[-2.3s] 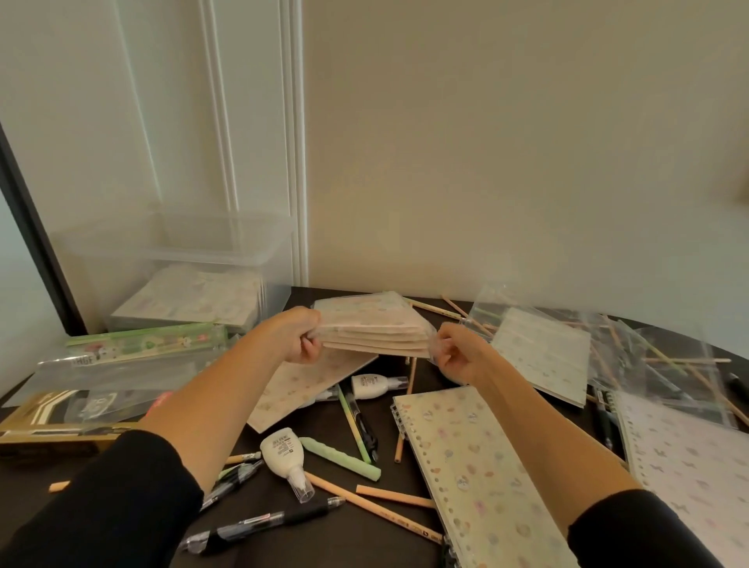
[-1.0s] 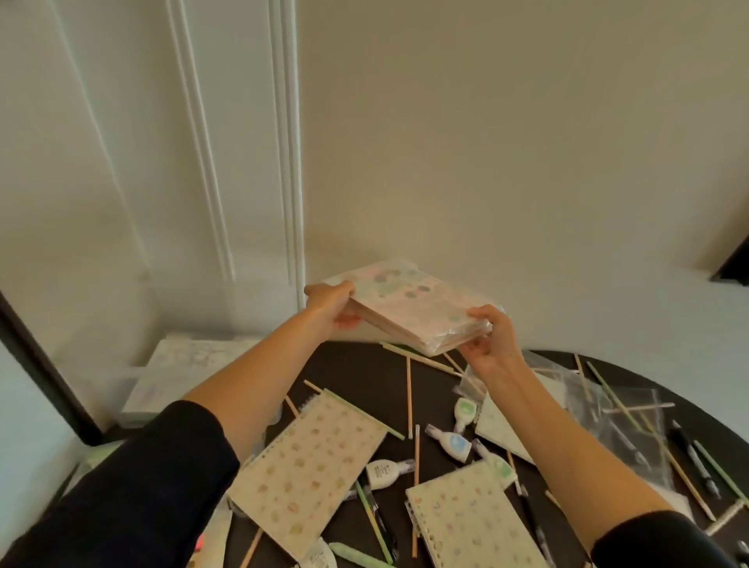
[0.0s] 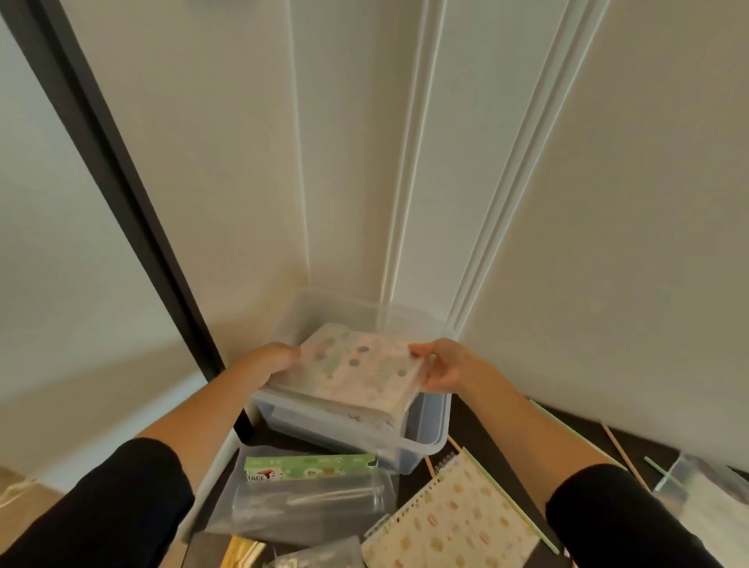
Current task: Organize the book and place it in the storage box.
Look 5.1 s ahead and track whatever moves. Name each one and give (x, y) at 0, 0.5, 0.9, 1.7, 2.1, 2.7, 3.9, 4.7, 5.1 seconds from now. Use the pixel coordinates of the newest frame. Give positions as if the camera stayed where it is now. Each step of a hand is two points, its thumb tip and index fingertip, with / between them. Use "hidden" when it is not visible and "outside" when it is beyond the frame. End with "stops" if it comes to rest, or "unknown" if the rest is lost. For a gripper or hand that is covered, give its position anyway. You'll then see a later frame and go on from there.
plastic-wrapped pack of pastel notebooks: (349, 370) (350, 381) (352, 385) (346, 382) (348, 380) (361, 388) (342, 403) stops
clear plastic bag: (678, 493) (678, 493) (678, 493) (678, 493) (678, 493) (678, 493) outside outside outside
left hand: (304, 349)/(288, 361) (320, 368)/(306, 365) (335, 362)/(325, 365) (361, 423)/(364, 418) (361, 417)/(358, 419) (354, 381)/(355, 381) outside outside outside
right hand: (406, 357)/(399, 354) (391, 377)/(387, 377) (389, 382)/(421, 366) (408, 370)/(392, 352) (405, 363)/(398, 359) (408, 362)/(411, 343) outside outside outside

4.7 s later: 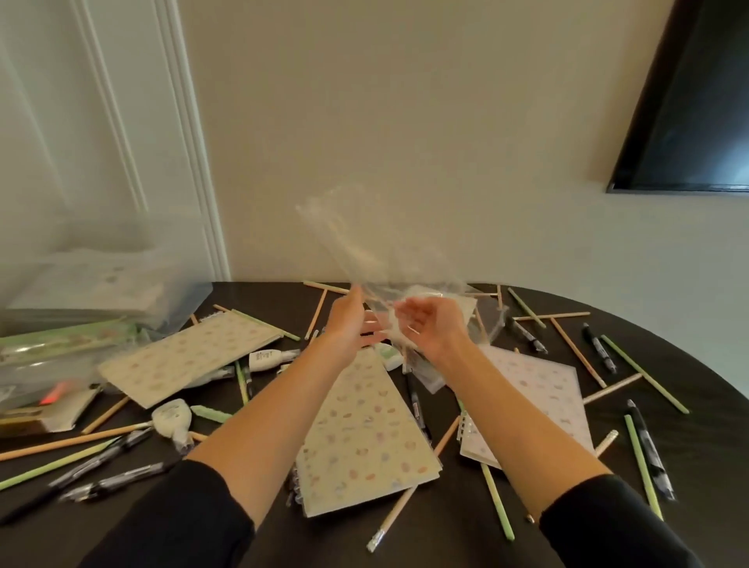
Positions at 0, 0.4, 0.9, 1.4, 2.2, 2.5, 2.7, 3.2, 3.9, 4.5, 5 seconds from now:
clear plastic bag: (386, 263) (309, 280) (277, 326) (283, 326) (280, 320) (288, 321) (308, 324) (284, 355) (301, 345) (297, 314) (272, 309)
pale green patterned spiral notebook: (363, 433) (363, 433) (363, 433) (357, 424) (365, 402) (405, 345) (413, 324) (366, 294) (379, 306) (383, 362) (384, 319)
left hand: (359, 284)/(376, 301) (287, 321)/(295, 319) (302, 355)/(280, 309) (280, 369)/(297, 331) (258, 358)/(279, 317) (277, 351)/(281, 309) (301, 360)/(309, 330) (308, 287)/(340, 282) (280, 303)/(280, 311) (281, 340)/(290, 335) (300, 312)/(313, 307)
right hand: (412, 306)/(405, 301) (350, 336)/(338, 347) (407, 371)/(416, 373) (356, 384)/(396, 373) (386, 338)/(391, 344) (452, 342)/(452, 334) (463, 344)/(462, 334) (421, 298)/(428, 282) (437, 316)/(436, 304) (436, 344)/(444, 332) (449, 325)/(450, 313)

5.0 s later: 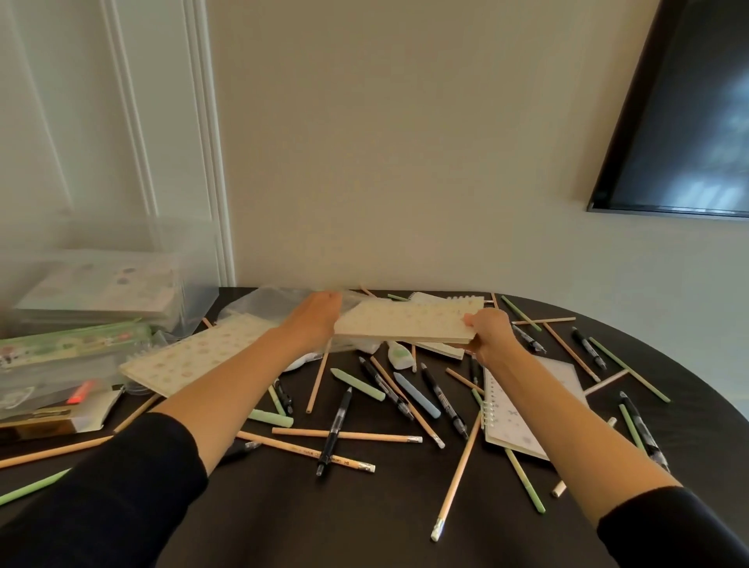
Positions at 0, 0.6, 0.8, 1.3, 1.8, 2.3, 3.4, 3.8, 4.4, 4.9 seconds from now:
clear plastic bag: (298, 310) (333, 326) (327, 323) (363, 340) (349, 344) (365, 347) (363, 331) (378, 348) (378, 348) (354, 342)
pale green patterned spiral notebook: (407, 320) (371, 350) (369, 356) (347, 297) (336, 316) (342, 324) stops
white patterned spiral notebook: (442, 348) (442, 348) (442, 348) (442, 348) (442, 348) (442, 348) (462, 279) (450, 245) (413, 300) (440, 366)
left hand: (324, 314)/(335, 309) (349, 327)/(361, 317) (350, 331)/(364, 325) (373, 302)/(374, 307) (337, 333)/(339, 335) (361, 298)/(359, 310) (389, 328)/(377, 331) (411, 279)/(391, 275) (331, 267)/(340, 269) (335, 371)/(336, 338)
right hand: (466, 326)/(463, 315) (400, 333)/(401, 332) (402, 364)/(390, 349) (383, 329)/(378, 323) (356, 346)/(355, 342) (440, 322)/(432, 319) (482, 312)/(476, 301) (439, 312)/(437, 297) (463, 310)/(458, 292) (489, 353)/(480, 339)

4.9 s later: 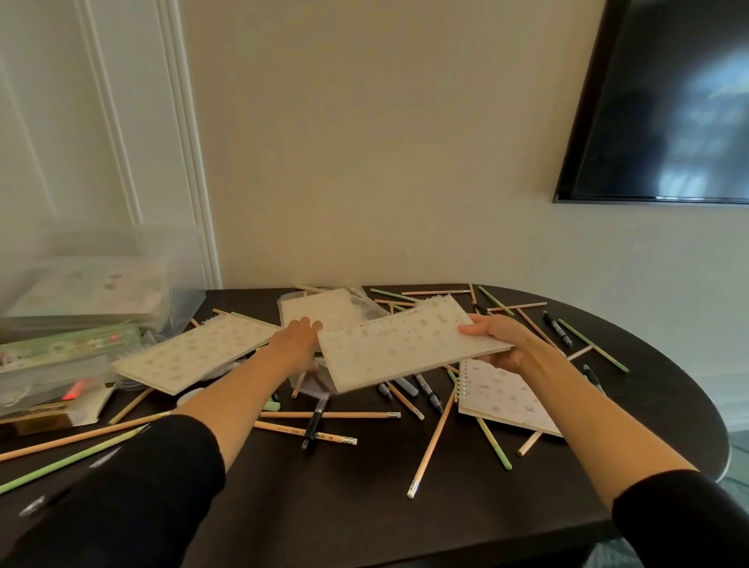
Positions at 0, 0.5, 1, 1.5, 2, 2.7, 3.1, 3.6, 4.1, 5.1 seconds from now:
clear plastic bag: (334, 328) (345, 320) (333, 308) (344, 322) (334, 307) (327, 304) (328, 308) (329, 314) (340, 316) (340, 316)
white patterned spiral notebook: (410, 342) (402, 332) (379, 315) (343, 325) (319, 308) (314, 301) (310, 301) (309, 309) stops
pink patterned spiral notebook: (506, 395) (506, 395) (506, 395) (506, 395) (506, 395) (506, 395) (506, 395) (506, 395) (507, 379) (466, 292)
left hand: (319, 360)/(319, 329) (311, 315)/(313, 306) (318, 308)/(323, 301) (330, 319)/(330, 309) (351, 291)/(355, 286) (351, 285)/(356, 282) (353, 287)/(363, 287) (358, 301)/(356, 315) (456, 348)/(446, 353) (410, 289)/(404, 296)
right hand: (458, 332)/(451, 321) (451, 330)/(450, 320) (412, 327)/(421, 314) (375, 345)/(366, 345) (363, 327)/(361, 317) (354, 325)/(353, 310) (343, 323)/(341, 315) (377, 339)/(373, 332) (536, 372)/(549, 359) (491, 294)/(502, 288)

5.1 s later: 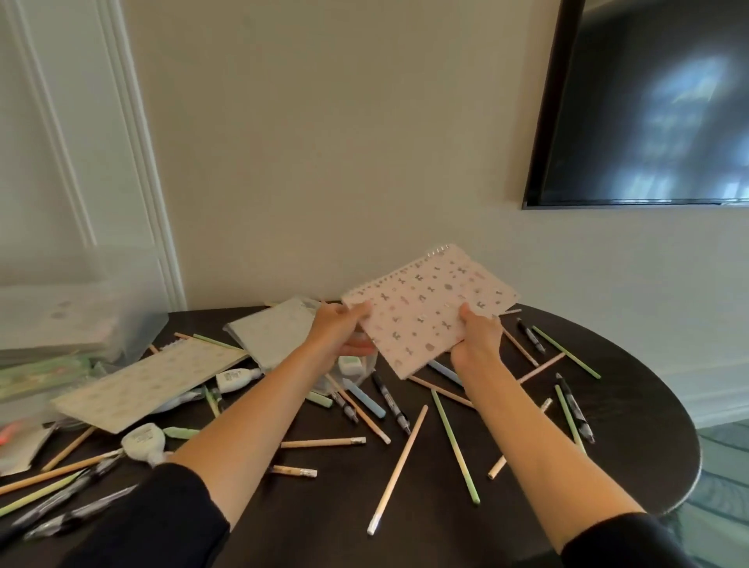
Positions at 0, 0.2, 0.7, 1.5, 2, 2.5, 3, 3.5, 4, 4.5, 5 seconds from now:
clear plastic bag: (298, 337) (298, 337) (294, 343) (296, 336) (298, 337) (302, 337) (318, 332) (326, 337) (319, 338) (321, 338) (327, 341)
pink patterned spiral notebook: (427, 307) (388, 303) (390, 326) (364, 342) (312, 340) (286, 333) (285, 318) (292, 313) (283, 322) (281, 328) (281, 328)
left hand: (370, 306)/(366, 312) (324, 305)/(324, 298) (295, 319)/(292, 312) (270, 347)/(271, 347) (272, 346)/(278, 345) (316, 317)/(323, 299) (326, 309)/(336, 305) (333, 315)/(344, 310) (331, 318)/(339, 320) (247, 332)/(264, 338) (95, 387)/(74, 375)
right hand: (454, 308)/(466, 299) (429, 305)/(432, 290) (438, 323)/(439, 304) (417, 341)/(424, 323) (338, 355)/(342, 341) (336, 354)/(339, 334) (327, 327)/(328, 318) (327, 327)/(327, 312) (331, 337)/(323, 333) (338, 331)/(336, 324) (190, 373)/(179, 368)

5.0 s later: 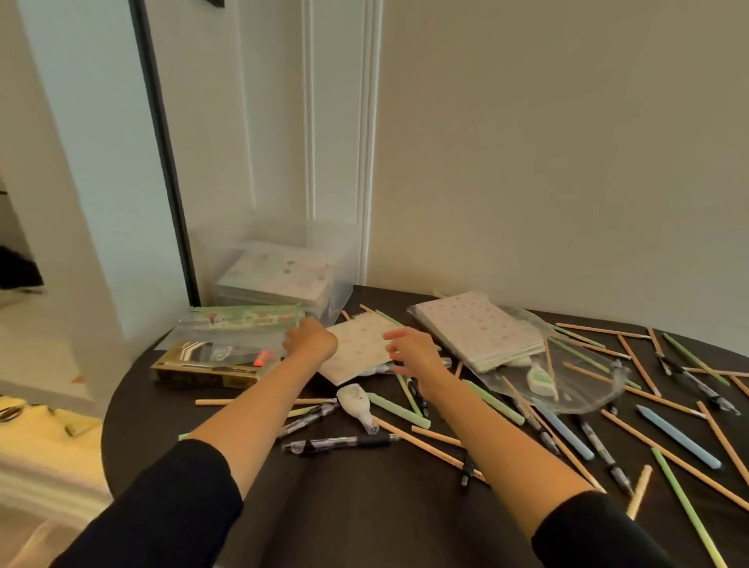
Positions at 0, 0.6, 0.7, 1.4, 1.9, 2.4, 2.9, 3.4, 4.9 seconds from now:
clear plastic bag: (515, 349) (515, 349) (515, 349) (515, 349) (507, 350) (490, 334) (485, 326) (500, 347) (496, 350)
cream spiral notebook with orange pattern: (357, 345) (368, 329) (366, 320) (451, 288) (603, 342) (613, 388) (571, 364) (499, 340) (460, 318)
left hand: (319, 339)/(303, 325) (341, 335)/(338, 327) (336, 324)/(341, 324) (375, 271)/(389, 276) (491, 336)/(479, 338) (490, 349)/(482, 350) (480, 340)/(482, 341) (475, 340)/(470, 354) (519, 318)/(527, 314)
right hand: (394, 349)/(383, 341) (392, 354)/(378, 345) (404, 347)/(383, 334) (509, 303)/(506, 301) (687, 369)/(682, 349) (698, 398)/(687, 379) (672, 392)/(673, 368) (540, 374)/(549, 358) (514, 339)/(507, 324)

